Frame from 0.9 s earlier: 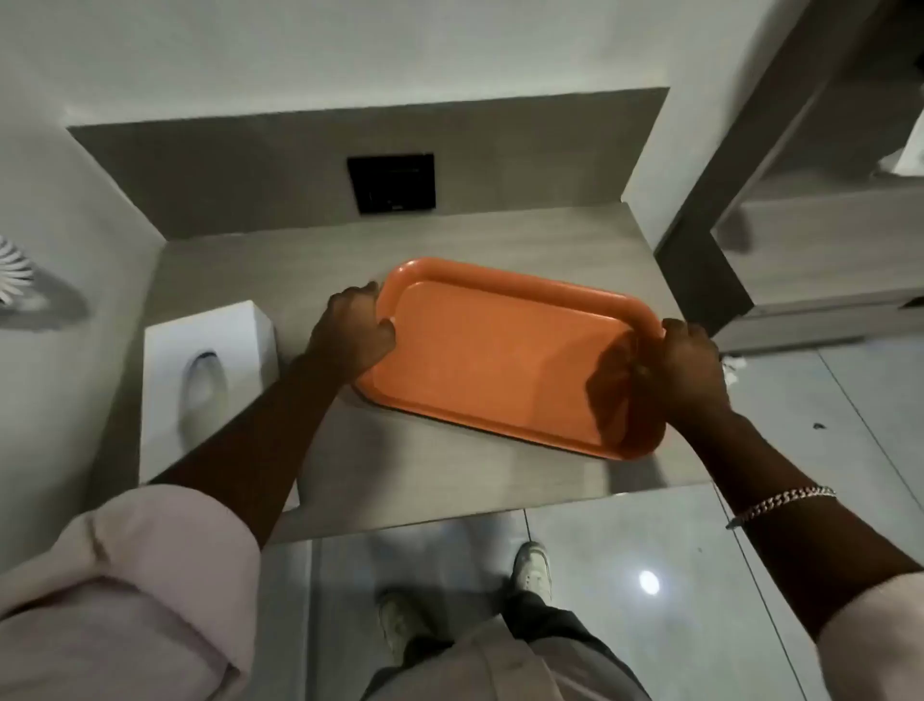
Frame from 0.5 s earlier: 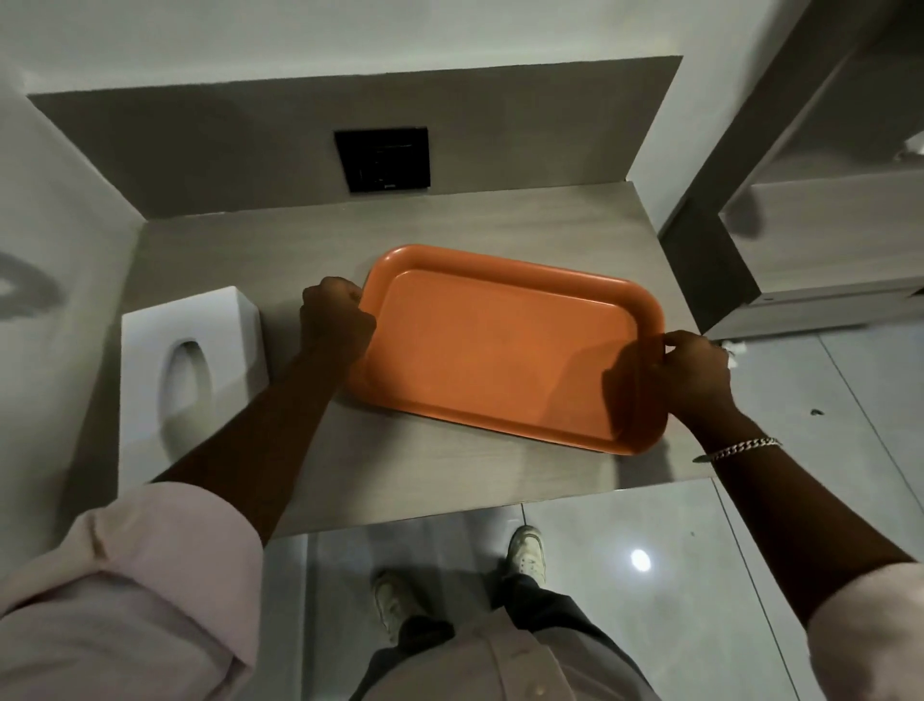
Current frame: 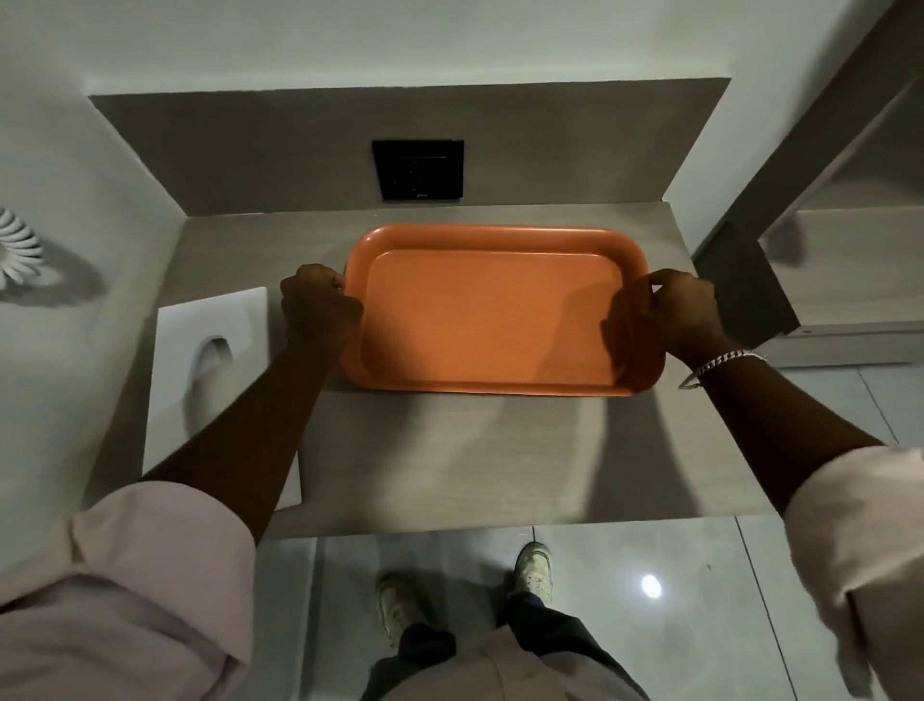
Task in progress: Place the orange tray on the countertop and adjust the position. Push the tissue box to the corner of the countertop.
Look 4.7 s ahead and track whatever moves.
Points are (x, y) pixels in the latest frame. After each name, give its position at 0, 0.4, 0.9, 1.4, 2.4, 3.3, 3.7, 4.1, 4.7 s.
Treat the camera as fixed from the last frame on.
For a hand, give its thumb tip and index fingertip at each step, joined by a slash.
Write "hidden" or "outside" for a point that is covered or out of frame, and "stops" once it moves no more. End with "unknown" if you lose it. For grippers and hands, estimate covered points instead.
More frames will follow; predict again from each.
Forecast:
orange plastic tray: (500, 311) (491, 310) (494, 307) (493, 293) (496, 262) stops
white tissue box: (217, 393) (217, 393) (217, 393) (217, 393) (217, 393) (212, 404) (175, 345) (179, 328) (149, 327)
left hand: (337, 300)/(341, 290) (342, 314)/(346, 318) (466, 405)/(445, 342) (480, 410)/(452, 351) (373, 367)/(319, 315) (283, 392)/(167, 377) (244, 342)/(132, 314) (243, 328)/(142, 299) (224, 411)/(161, 369)
right hand: (638, 301)/(642, 290) (621, 288)/(619, 284) (524, 395)/(551, 331) (507, 408)/(532, 348) (425, 415)/(423, 346) (335, 459)/(317, 403) (335, 459)/(316, 402) (335, 458)/(317, 401) (233, 403)/(210, 331)

